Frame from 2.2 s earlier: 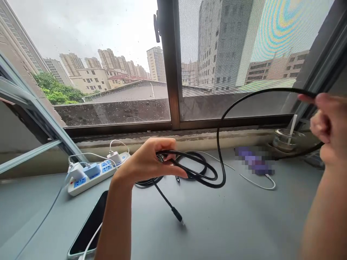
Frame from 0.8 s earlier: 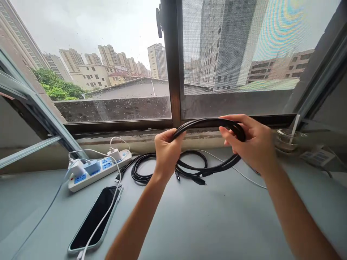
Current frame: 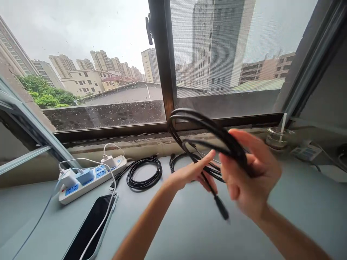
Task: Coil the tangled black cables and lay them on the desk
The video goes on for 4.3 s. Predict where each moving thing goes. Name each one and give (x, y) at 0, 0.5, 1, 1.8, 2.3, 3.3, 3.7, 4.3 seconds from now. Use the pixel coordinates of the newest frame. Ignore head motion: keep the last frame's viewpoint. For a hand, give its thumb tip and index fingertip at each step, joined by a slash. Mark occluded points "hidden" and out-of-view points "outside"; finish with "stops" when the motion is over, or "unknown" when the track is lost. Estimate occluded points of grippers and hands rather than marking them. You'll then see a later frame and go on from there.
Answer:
black HDMI cable: (209, 143) (193, 128) (188, 139) (187, 143) (191, 149) (194, 162) (194, 170) (194, 164)
right hand: (221, 155)/(230, 134) (207, 134)/(220, 110) (198, 140)/(207, 113) (202, 138)/(201, 122) (207, 135)/(201, 127) (197, 139)/(194, 134) (197, 138)/(197, 155) (196, 138)/(196, 132)

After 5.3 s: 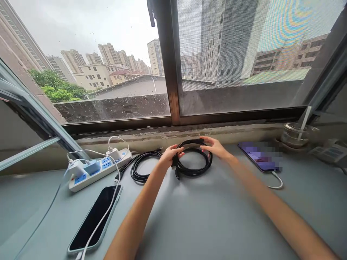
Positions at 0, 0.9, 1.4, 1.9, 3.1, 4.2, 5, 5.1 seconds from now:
black HDMI cable: (145, 166) (145, 166) (145, 166) (145, 167) (137, 157) (217, 191) (215, 194) (217, 196)
left hand: (185, 147)/(179, 144) (177, 152)/(177, 149) (180, 158)/(183, 156) (163, 159)/(161, 155) (153, 154)/(150, 154) (229, 215)/(223, 209) (231, 219)/(222, 213) (232, 222)/(222, 214)
right hand: (200, 146)/(198, 137) (201, 145)/(198, 143) (204, 150)/(200, 150) (202, 156)/(201, 160) (197, 154)/(199, 156) (209, 145)/(209, 143) (204, 149)/(204, 148) (204, 150)/(204, 149)

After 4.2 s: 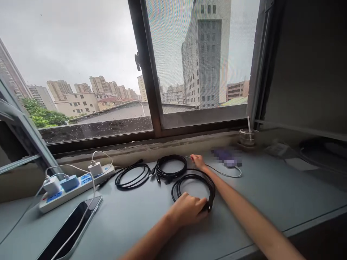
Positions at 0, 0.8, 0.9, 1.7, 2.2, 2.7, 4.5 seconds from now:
black HDMI cable: (194, 191) (192, 194) (194, 195) (153, 140) (160, 130) (163, 135) (183, 126)
left hand: (204, 211)/(200, 208) (206, 215)/(199, 213) (208, 218)/(200, 213) (148, 113)/(157, 124) (117, 109)/(123, 107) (107, 114)/(125, 123) (188, 138)/(189, 154)
right hand: (188, 154)/(189, 153) (185, 159)/(186, 158) (186, 160)/(186, 160) (174, 109)/(173, 127) (185, 115)/(180, 123) (190, 96)/(185, 91) (181, 108)/(175, 86)

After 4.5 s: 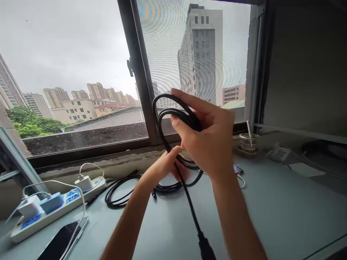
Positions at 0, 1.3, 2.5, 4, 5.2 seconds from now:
black HDMI cable: (179, 137) (163, 148) (150, 138) (156, 152) (172, 178)
left hand: (186, 148)/(188, 167) (157, 133)/(153, 142) (115, 118)/(114, 153) (138, 122)/(130, 149) (162, 175)/(161, 166)
right hand: (175, 118)/(168, 93) (156, 133)/(156, 118) (160, 126)/(160, 127) (155, 130)/(158, 124) (172, 164)/(172, 162)

